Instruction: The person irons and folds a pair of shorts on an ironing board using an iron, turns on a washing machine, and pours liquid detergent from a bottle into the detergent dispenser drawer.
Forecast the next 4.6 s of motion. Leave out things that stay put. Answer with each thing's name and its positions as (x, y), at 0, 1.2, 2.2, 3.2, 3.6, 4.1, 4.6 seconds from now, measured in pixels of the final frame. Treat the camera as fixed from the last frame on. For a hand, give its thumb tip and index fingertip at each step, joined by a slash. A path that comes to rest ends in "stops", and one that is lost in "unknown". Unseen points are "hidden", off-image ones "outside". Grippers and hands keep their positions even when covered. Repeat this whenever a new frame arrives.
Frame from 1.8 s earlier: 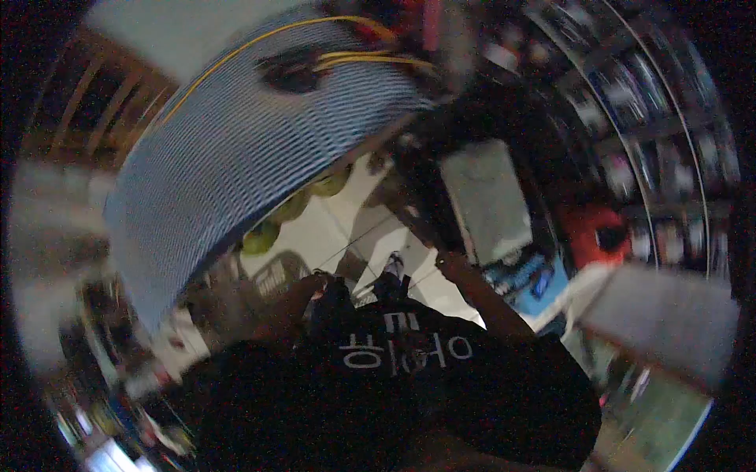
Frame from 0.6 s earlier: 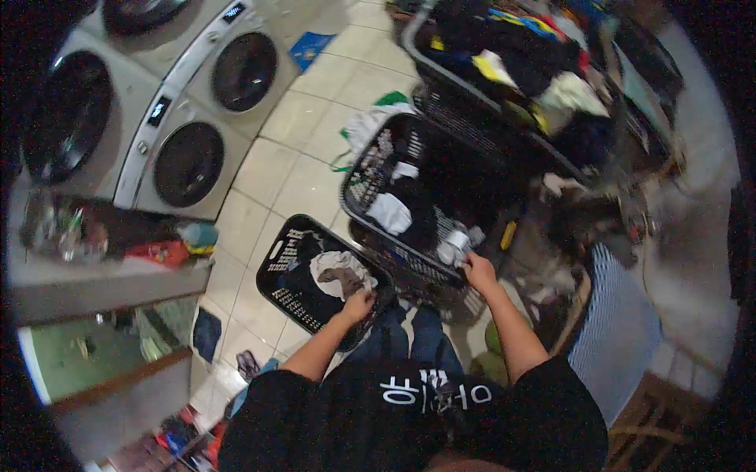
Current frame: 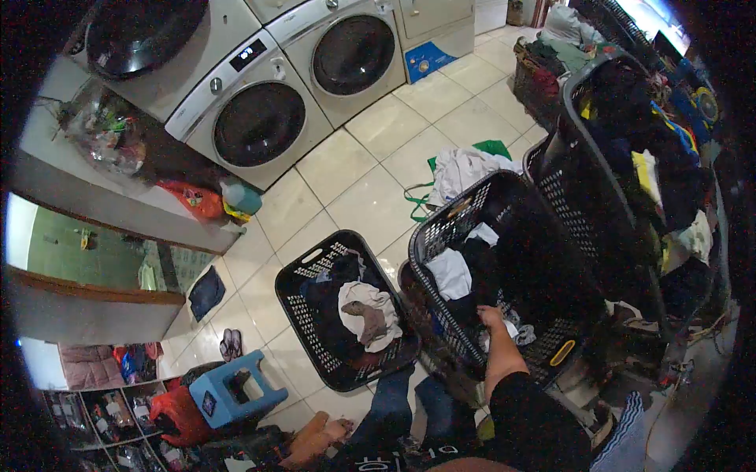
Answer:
black shorts with white lining: (470, 277) (611, 425) (537, 469) hidden hidden hidden hidden
left hand: (345, 430)/(348, 423) (519, 461)/(535, 432) (515, 440)/(544, 407) outside unknown
right hand: (478, 308)/(479, 310) (573, 429)/(568, 417) outside/(597, 422) unknown

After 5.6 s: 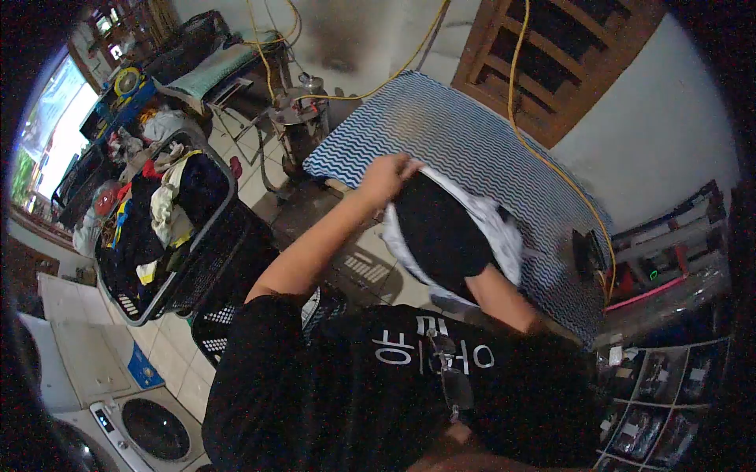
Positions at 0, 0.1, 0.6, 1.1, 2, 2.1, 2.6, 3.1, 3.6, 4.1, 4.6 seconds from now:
black shorts with white lining: (449, 234) (425, 228) (483, 174) (439, 201) (470, 222) (465, 216) (540, 185) (529, 193) (541, 204) (507, 174) (510, 181)
left hand: (419, 166)/(409, 165) (389, 158)/(382, 164) (438, 216)/(450, 235) (338, 139)/(354, 141) (442, 146)/(438, 159) (406, 147)/(402, 162) (521, 93)/(542, 120) (605, 137)/(601, 131) (568, 107)/(579, 88) (510, 88)/(513, 81) (463, 89)/(467, 90)
right hand: (440, 220)/(429, 212) (445, 226)/(432, 218) (467, 203)/(452, 192) (584, 225)/(581, 213) (484, 223)/(479, 210) (527, 221)/(525, 207) (578, 191)/(595, 174) (565, 151)/(568, 130) (586, 128)/(592, 99) (532, 185)/(544, 172) (567, 210)/(563, 195)

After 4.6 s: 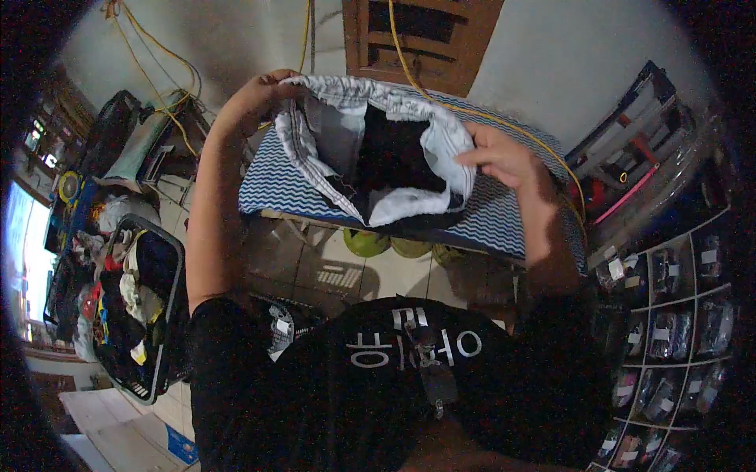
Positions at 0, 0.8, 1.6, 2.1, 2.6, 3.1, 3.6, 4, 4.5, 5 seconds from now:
black shorts with white lining: (380, 151) (391, 152) (335, 220) (349, 219) (391, 156) (420, 119) (485, 157) (463, 124) (437, 168) (445, 171)
left hand: (298, 89)/(306, 86) (302, 83)/(314, 72) (301, 95)/(315, 74) (359, 120)/(373, 102) (290, 105)/(297, 87) (322, 30)/(330, 14) (411, 107)/(423, 102) (388, 139)/(396, 138) (359, 171)/(351, 173) (371, 187)/(360, 180)
right hand: (458, 152)/(451, 138) (505, 133)/(498, 115) (369, 198)/(336, 196) (374, 156)/(348, 142) (504, 99)/(490, 90) (549, 112)/(546, 97) (596, 115)/(599, 106) (466, 53)/(464, 43) (497, 203)/(510, 207) (508, 191)/(514, 186)

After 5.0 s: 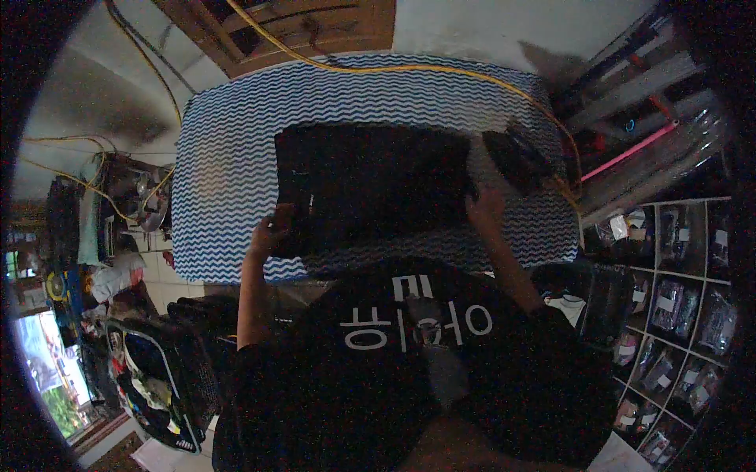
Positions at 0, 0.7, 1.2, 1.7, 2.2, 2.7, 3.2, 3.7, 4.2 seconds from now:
black steam iron with yellow hose: (515, 159) (515, 159) (515, 159) (515, 159) (505, 159) (393, 160) (327, 123) (412, 159) (396, 225)
left hand: (286, 230)/(276, 219) (285, 226)/(285, 208) (284, 170)/(280, 163) (282, 163)/(278, 159) (360, 140)/(371, 134) (338, 185)/(337, 175) (337, 195)/(335, 176) (281, 216)/(267, 200) (280, 239)/(281, 235)
right hand: (468, 193)/(476, 181) (448, 198)/(456, 175) (456, 141)/(457, 132) (453, 172)/(465, 151) (495, 152)/(505, 136) (368, 155)/(380, 142) (304, 132)/(313, 116) (392, 149)/(409, 141) (374, 235)/(379, 216)

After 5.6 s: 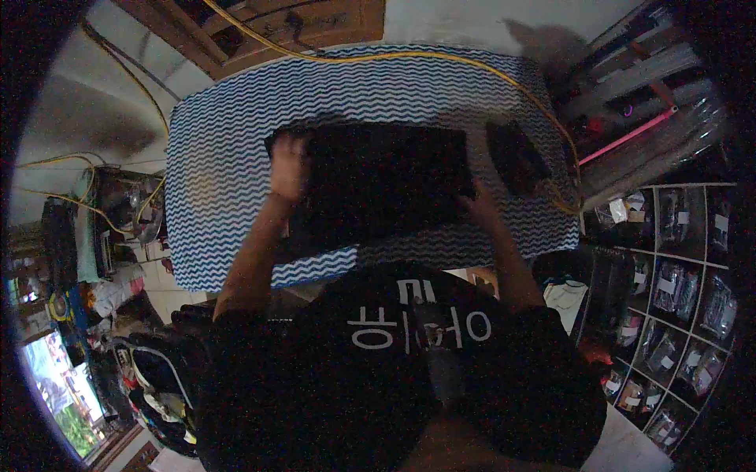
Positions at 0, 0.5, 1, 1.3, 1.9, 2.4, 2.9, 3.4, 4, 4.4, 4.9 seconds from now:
black steam iron with yellow hose: (516, 157) (516, 157) (516, 157) (516, 157) (516, 157) (516, 157) (502, 149) (300, 152) (334, 151) (415, 154) (400, 183)
left hand: (309, 161)/(309, 141) (282, 143)/(279, 133) (284, 135)/(272, 128) (285, 145)/(272, 128) (332, 166)/(318, 142) (372, 214)/(366, 185) (272, 237)/(265, 231) (276, 251)/(276, 247) (271, 250)/(274, 247) (271, 233)/(267, 225) (289, 171)/(292, 160)
right hand: (460, 197)/(467, 179) (449, 139)/(446, 120) (418, 140)/(418, 127) (413, 173)/(423, 144) (480, 170)/(494, 157) (468, 182)/(484, 162) (492, 134)/(506, 114) (284, 159)/(293, 135) (304, 139)/(320, 122) (383, 148)/(400, 130) (374, 192)/(379, 169)

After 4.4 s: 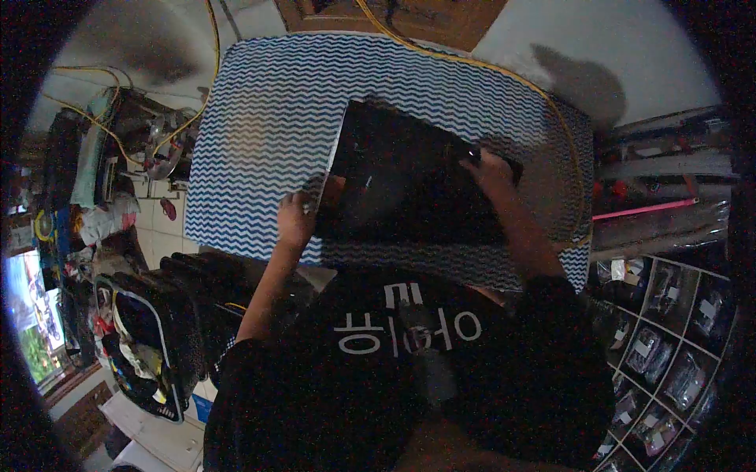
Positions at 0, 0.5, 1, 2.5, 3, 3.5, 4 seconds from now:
black shorts with white lining: (411, 183) (411, 183) (411, 183) (411, 183) (435, 160) (437, 160) (435, 182)
black steam iron with yellow hose: (484, 175) (466, 197) (385, 183) (566, 213) (573, 222) stops
left hand: (318, 207)/(315, 198) (358, 152)/(362, 141) (319, 220)/(311, 208) (359, 122)/(358, 98) (365, 100)/(358, 82) (334, 192)/(355, 175) (387, 195)/(388, 171)
right hand: (459, 161)/(475, 148) (440, 199)/(448, 178) (360, 177)/(376, 168) (551, 173)/(557, 166) (538, 160)/(539, 145) (528, 216)/(529, 208) (480, 209)/(490, 188)

